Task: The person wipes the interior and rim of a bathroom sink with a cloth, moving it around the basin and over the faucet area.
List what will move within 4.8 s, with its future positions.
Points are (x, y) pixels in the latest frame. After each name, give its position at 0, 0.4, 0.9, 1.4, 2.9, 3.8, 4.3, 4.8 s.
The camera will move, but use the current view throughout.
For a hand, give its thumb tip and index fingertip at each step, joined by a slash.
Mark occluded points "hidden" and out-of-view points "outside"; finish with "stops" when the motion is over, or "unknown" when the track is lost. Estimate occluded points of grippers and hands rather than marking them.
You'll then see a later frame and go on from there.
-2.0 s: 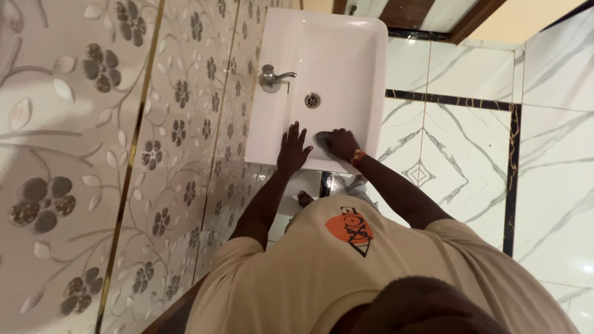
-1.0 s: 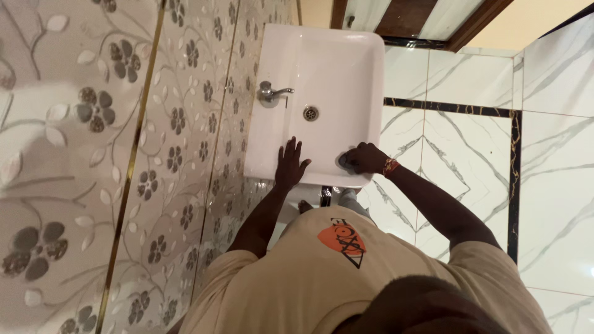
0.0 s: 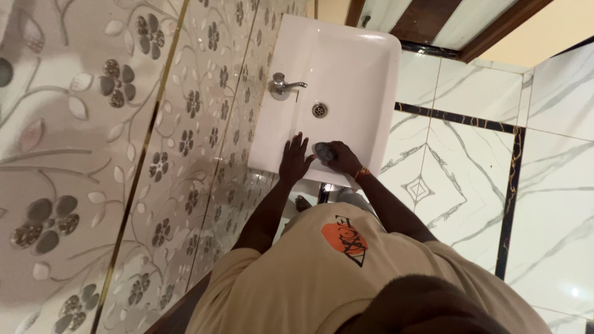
dark gray oval scrub brush: (324, 152) (329, 122) (313, 146) (310, 115) (348, 113) (341, 157) (337, 162) (330, 147)
right hand: (324, 164)/(328, 143) (331, 130)/(326, 120) (314, 155)/(307, 142) (311, 119)/(306, 111) (349, 124)/(339, 108) (340, 163)/(341, 155) (337, 167)/(332, 156) (331, 157)/(327, 144)

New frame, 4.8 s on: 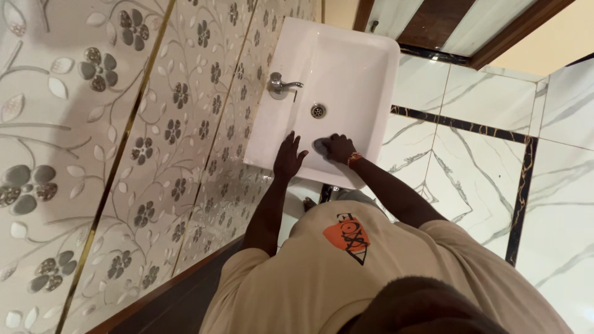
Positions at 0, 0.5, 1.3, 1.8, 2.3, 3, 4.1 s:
dark gray oval scrub brush: (324, 147) (342, 132) (362, 92) (344, 139) (353, 103) (345, 100) (346, 128)
left hand: (308, 151)/(297, 135) (309, 151)/(300, 135) (310, 151)/(300, 134) (340, 149)/(334, 134) (341, 149)/(320, 148) (344, 149)/(323, 147) (336, 149)/(317, 152)
right hand: (324, 156)/(322, 143) (343, 138)/(340, 133) (363, 100)/(361, 88) (351, 145)/(340, 145) (356, 110)/(342, 111) (344, 115)/(333, 110) (355, 125)/(349, 129)

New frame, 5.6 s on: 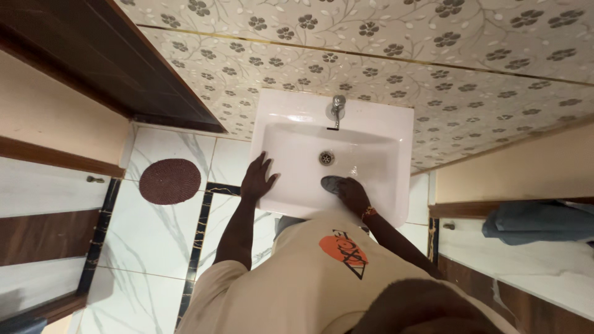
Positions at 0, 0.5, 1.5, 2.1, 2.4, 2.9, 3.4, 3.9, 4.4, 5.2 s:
dark gray oval scrub brush: (334, 185) (292, 177) (291, 138) (286, 187) (289, 188) (356, 196) (305, 197) (370, 201) (340, 192) (332, 185)
left hand: (278, 175)/(269, 158) (276, 173)/(268, 159) (278, 173)/(266, 154) (278, 177)/(266, 154) (278, 177)/(266, 155) (276, 177)/(266, 156) (279, 190)/(271, 172) (288, 202)/(281, 180) (323, 204)/(314, 184) (331, 199)/(325, 184)
right hand: (338, 193)/(337, 185) (297, 188)/(295, 175) (292, 153)/(293, 132) (294, 199)/(288, 182) (294, 197)/(282, 184) (351, 200)/(351, 188) (307, 197)/(301, 191) (363, 205)/(362, 195) (341, 206)/(339, 194) (332, 199)/(333, 176)

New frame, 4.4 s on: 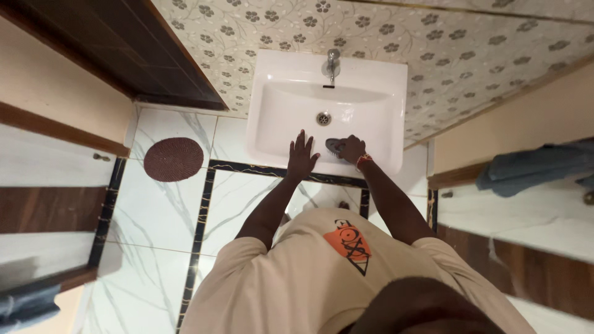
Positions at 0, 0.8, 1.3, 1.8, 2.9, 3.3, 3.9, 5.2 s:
dark gray oval scrub brush: (337, 146) (328, 138) (325, 130) (372, 132) (358, 132) (362, 132) (389, 144) (371, 139)
left hand: (320, 155)/(311, 136) (328, 152)/(322, 138) (334, 135)/(323, 125) (372, 142)/(377, 122) (381, 135)/(363, 123) (385, 133)/(365, 125) (395, 147)/(389, 138) (372, 154)/(358, 144)
right hand: (338, 158)/(336, 148) (329, 151)/(330, 129) (338, 130)/(334, 121) (359, 111)/(354, 105) (375, 116)/(365, 112) (378, 120)/(368, 116) (393, 144)/(379, 143) (375, 146)/(367, 134)

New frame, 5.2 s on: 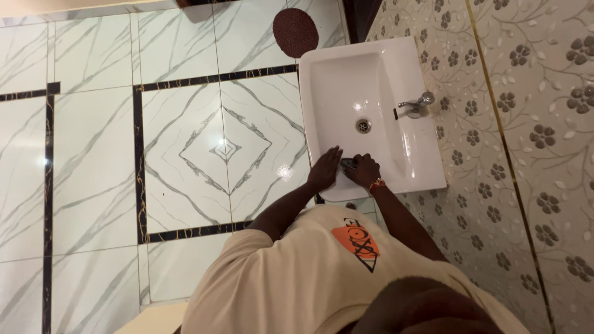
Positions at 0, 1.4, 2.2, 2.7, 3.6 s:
dark gray oval scrub brush: (350, 165) (342, 169) (332, 126) (345, 161) (378, 167)
left hand: (334, 168)/(339, 149) (344, 159)/(329, 142) (344, 160)/(329, 140) (345, 164)/(336, 143) (348, 165)/(339, 148)
right hand: (343, 171)/(355, 161) (350, 183)/(335, 165) (331, 135)/(331, 112) (347, 166)/(340, 153) (374, 176)/(380, 166)

